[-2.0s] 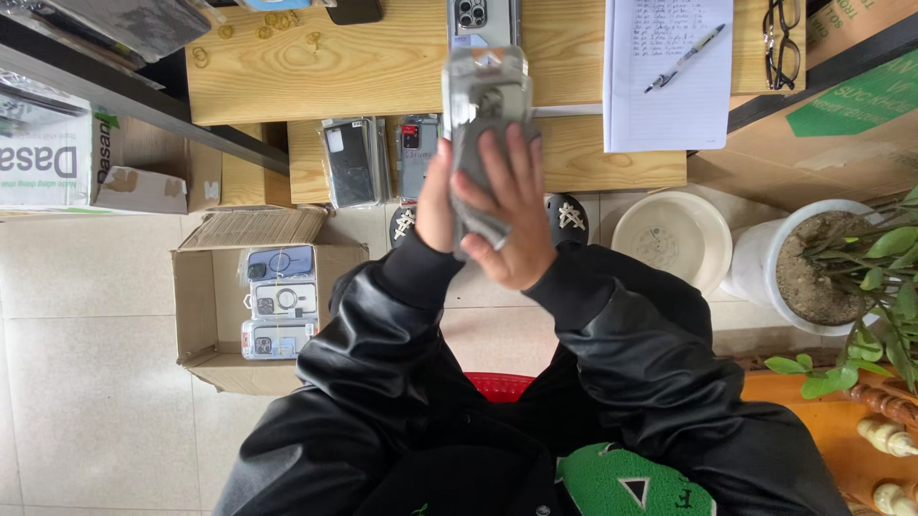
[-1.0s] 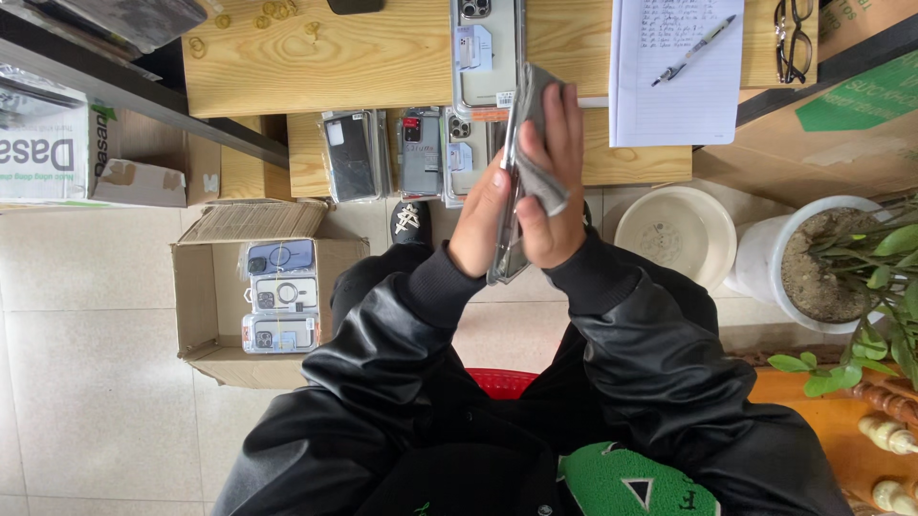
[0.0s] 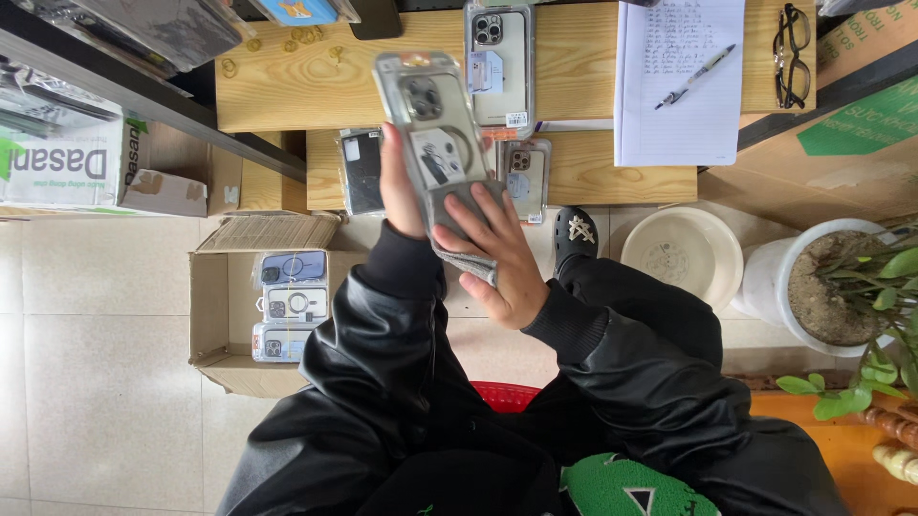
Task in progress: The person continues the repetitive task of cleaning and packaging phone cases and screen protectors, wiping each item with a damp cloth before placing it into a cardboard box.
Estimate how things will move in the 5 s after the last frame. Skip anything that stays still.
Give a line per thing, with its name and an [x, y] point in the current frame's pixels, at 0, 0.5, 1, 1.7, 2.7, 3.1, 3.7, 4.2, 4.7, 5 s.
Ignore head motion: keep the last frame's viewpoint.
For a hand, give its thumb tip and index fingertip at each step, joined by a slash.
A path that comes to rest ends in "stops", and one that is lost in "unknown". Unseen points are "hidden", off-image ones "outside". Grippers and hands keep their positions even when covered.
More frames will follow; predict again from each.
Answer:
clear phone case in plastic package: [435, 151] [524, 195] [528, 187] [475, 158] [508, 182] [456, 161] [433, 162] [421, 165] [430, 164] [417, 166]
gray cleaning cloth: [466, 226] [543, 154] [588, 151] [495, 222] [542, 182] [473, 244] [481, 226] [523, 215] [478, 228] [495, 214]
left hand: [391, 133]/[454, 113] [515, 189]/[541, 164] [528, 198]/[531, 149] [468, 157]/[471, 111] [501, 168]/[509, 132] [425, 127]/[467, 155] [378, 134]/[467, 141] [361, 136]/[456, 132] [377, 153]/[448, 151] [361, 154]/[439, 135]
right hand: [464, 282]/[434, 237] [541, 193]/[547, 132] [595, 182]/[572, 124] [495, 258]/[474, 229] [545, 194]/[526, 151] [478, 279]/[450, 257] [497, 262]/[463, 250] [540, 206]/[502, 202] [485, 285]/[459, 246] [505, 242]/[485, 233]

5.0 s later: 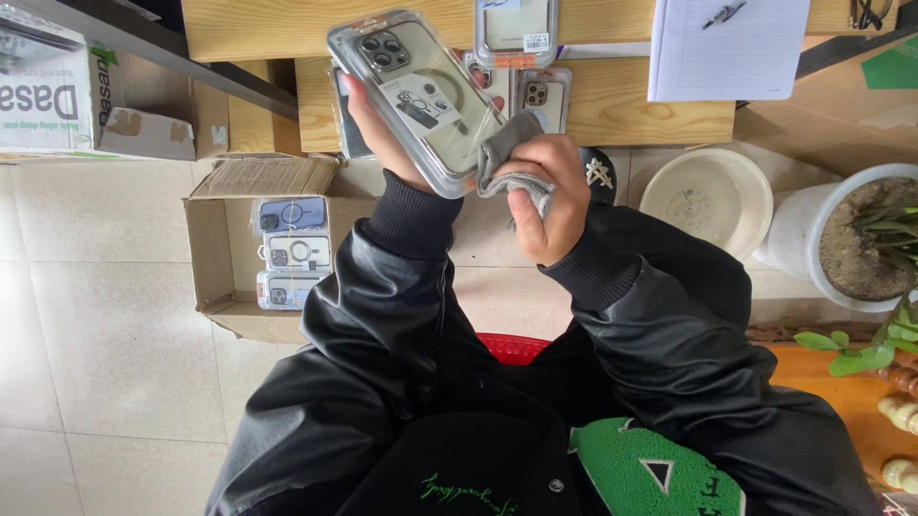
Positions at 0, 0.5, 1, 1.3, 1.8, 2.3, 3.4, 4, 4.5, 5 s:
clear phone case in plastic package: [416, 102] [428, 90] [526, 135] [552, 175] [407, 69] [428, 74] [544, 140] [512, 114] [418, 59] [479, 80]
gray cleaning cloth: [509, 161] [557, 129] [542, 123] [605, 85] [543, 153] [538, 167] [635, 91] [651, 74] [547, 144] [561, 114]
left hand: [348, 86]/[442, 61] [355, 61]/[462, 52] [495, 108]/[546, 80] [553, 153]/[586, 133] [350, 78]/[406, 13] [384, 114]/[424, 12] [502, 121]/[569, 98] [445, 76]/[526, 60] [341, 58]/[444, 1] [403, 80]/[498, 38]
right hand: [520, 196]/[496, 183] [579, 146]/[540, 115] [516, 195]/[516, 108] [605, 118]/[610, 32] [614, 115]/[527, 88] [595, 129]/[548, 115] [698, 78]/[659, 49] [752, 63]/[708, 27] [567, 152]/[541, 136] [577, 147]/[548, 90]

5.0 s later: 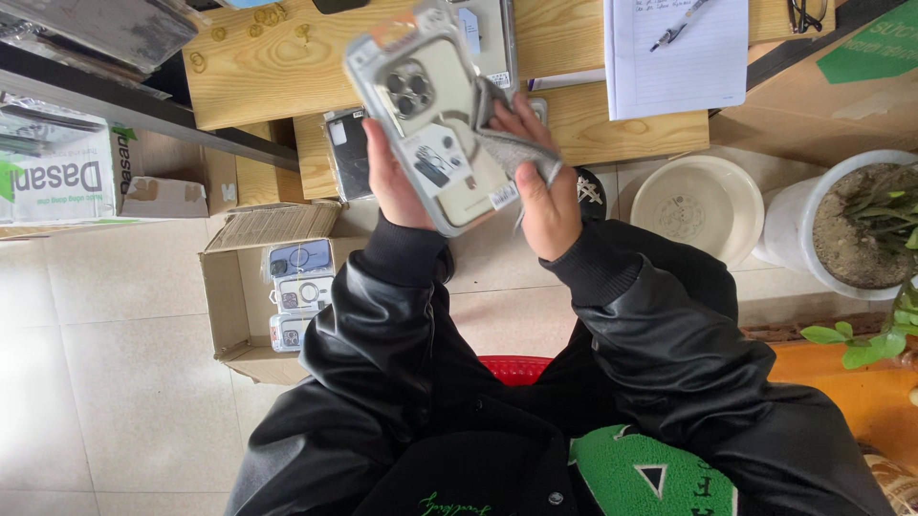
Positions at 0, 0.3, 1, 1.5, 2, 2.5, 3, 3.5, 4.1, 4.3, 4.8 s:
clear phone case in plastic package: [436, 122] [488, 141] [506, 186] [512, 190] [513, 177] [520, 177] [514, 183] [506, 180] [508, 167] [511, 162] [504, 160]
gray cleaning cloth: [511, 143] [557, 121] [588, 124] [589, 123] [591, 151] [590, 153] [584, 132] [575, 139] [576, 115] [578, 128] [559, 108]
left hand: [369, 129]/[448, 85] [437, 150]/[499, 126] [504, 199]/[533, 146] [518, 205]/[543, 155] [515, 217]/[535, 140] [529, 218]/[533, 139] [519, 222]/[532, 138] [523, 190]/[521, 139] [511, 207]/[520, 127] [518, 199]/[522, 123] [500, 154]/[530, 139]
right hand: [525, 171]/[500, 123] [569, 144]/[548, 86] [604, 127]/[562, 120] [603, 121]/[577, 129] [601, 158]/[554, 146] [602, 161]/[560, 154] [621, 89]/[590, 104] [591, 135]/[551, 138] [615, 87]/[586, 74] [595, 137]/[558, 111] [587, 133]/[541, 77]

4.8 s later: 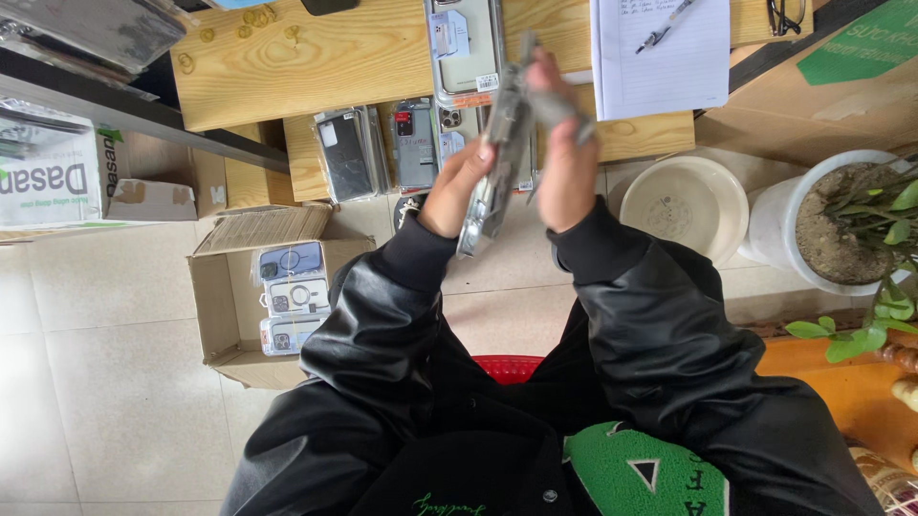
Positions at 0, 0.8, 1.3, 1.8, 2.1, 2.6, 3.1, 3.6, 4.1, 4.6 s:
clear phone case in plastic package: [495, 161] [357, 114] [486, 156] [355, 124] [415, 126] [505, 183] [513, 187] [520, 180] [515, 175] [515, 191]
gray cleaning cloth: [548, 109] [467, 202] [500, 115] [422, 210] [524, 139] [567, 111] [567, 115] [552, 112] [582, 105] [564, 130]
left hand: [491, 154]/[520, 139] [309, 108]/[382, 86] [477, 150]/[506, 111] [298, 110]/[382, 89] [405, 131]/[428, 71] [509, 203]/[523, 133] [521, 207]/[533, 142] [506, 222]/[529, 142] [515, 195]/[527, 132] [515, 196]/[536, 142]
right hand: [575, 133]/[530, 78] [499, 190]/[463, 162] [501, 180]/[505, 101] [441, 263]/[404, 229] [582, 132]/[534, 104] [603, 124]/[538, 76] [602, 122]/[539, 90] [597, 85]/[563, 100] [624, 113]/[564, 68] [594, 152]/[534, 100]

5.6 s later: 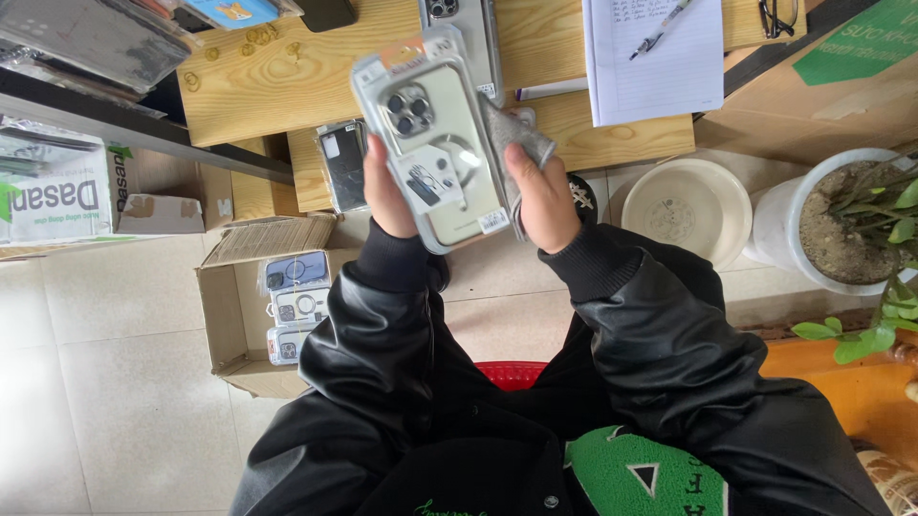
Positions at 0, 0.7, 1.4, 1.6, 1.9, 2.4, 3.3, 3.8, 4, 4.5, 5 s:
clear phone case in plastic package: [432, 139] [398, 128] [415, 136] [479, 161] [444, 140] [411, 139] [385, 145] [370, 143] [390, 144] [365, 135] [391, 128]
gray cleaning cloth: [514, 146] [498, 156] [540, 120] [555, 102] [522, 136] [504, 162] [423, 224] [505, 165] [492, 177] [483, 203] [473, 199]
left hand: [373, 141]/[424, 110] [333, 138]/[423, 78] [350, 129]/[438, 88] [423, 147]/[492, 138] [384, 139]/[432, 111] [337, 136]/[405, 83] [316, 144]/[339, 129] [299, 138]/[332, 131] [325, 127]/[343, 118] [341, 143]/[311, 132] [367, 100]/[371, 114]
right hand: [520, 150]/[497, 141] [498, 163]/[480, 155] [587, 109]/[554, 95] [579, 107]/[541, 118] [556, 154]/[531, 136] [542, 154]/[529, 132] [432, 280]/[405, 233] [531, 155]/[513, 154] [500, 200]/[484, 192] [491, 224]/[478, 194] [505, 233]/[473, 175]

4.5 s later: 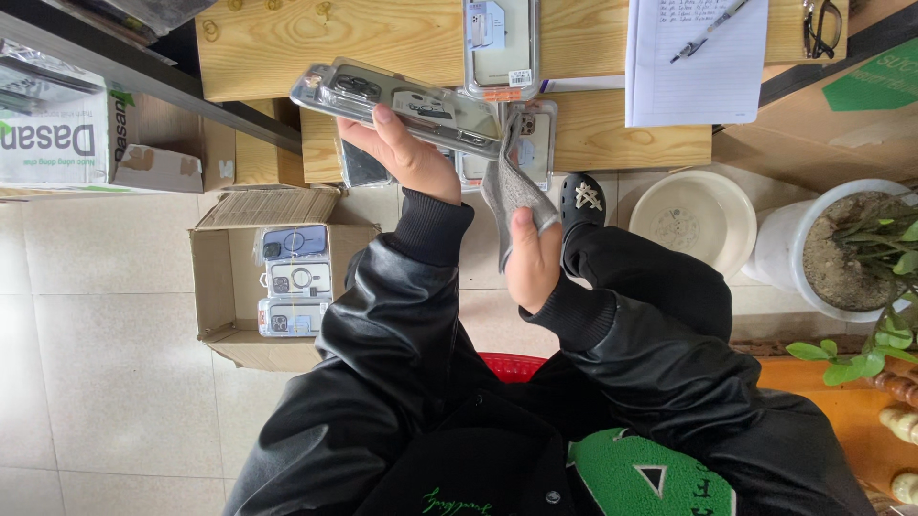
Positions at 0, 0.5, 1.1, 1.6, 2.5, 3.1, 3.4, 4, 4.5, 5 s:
clear phone case in plastic package: [402, 110] [428, 105] [448, 116] [455, 104] [467, 135] [524, 205] [538, 193] [542, 185] [534, 192] [464, 135]
gray cleaning cloth: [515, 193] [514, 189] [555, 166] [489, 172] [527, 169] [556, 131] [592, 111] [597, 77] [550, 130] [478, 170]
left hand: [378, 115]/[343, 101] [411, 73]/[406, 89] [424, 79]/[439, 101] [444, 88]/[450, 97] [447, 101]/[450, 113] [521, 163]/[514, 139] [553, 183]/[521, 146] [525, 177]/[538, 140] [498, 143]/[534, 105] [401, 84]/[452, 71]
right hand: [524, 216]/[508, 184] [548, 227]/[513, 164] [605, 149]/[566, 127] [510, 263]/[468, 206] [539, 254]/[501, 181] [576, 192]/[540, 133] [618, 124]/[582, 92] [643, 92]/[603, 93] [521, 190]/[511, 107] [459, 261]/[429, 198]

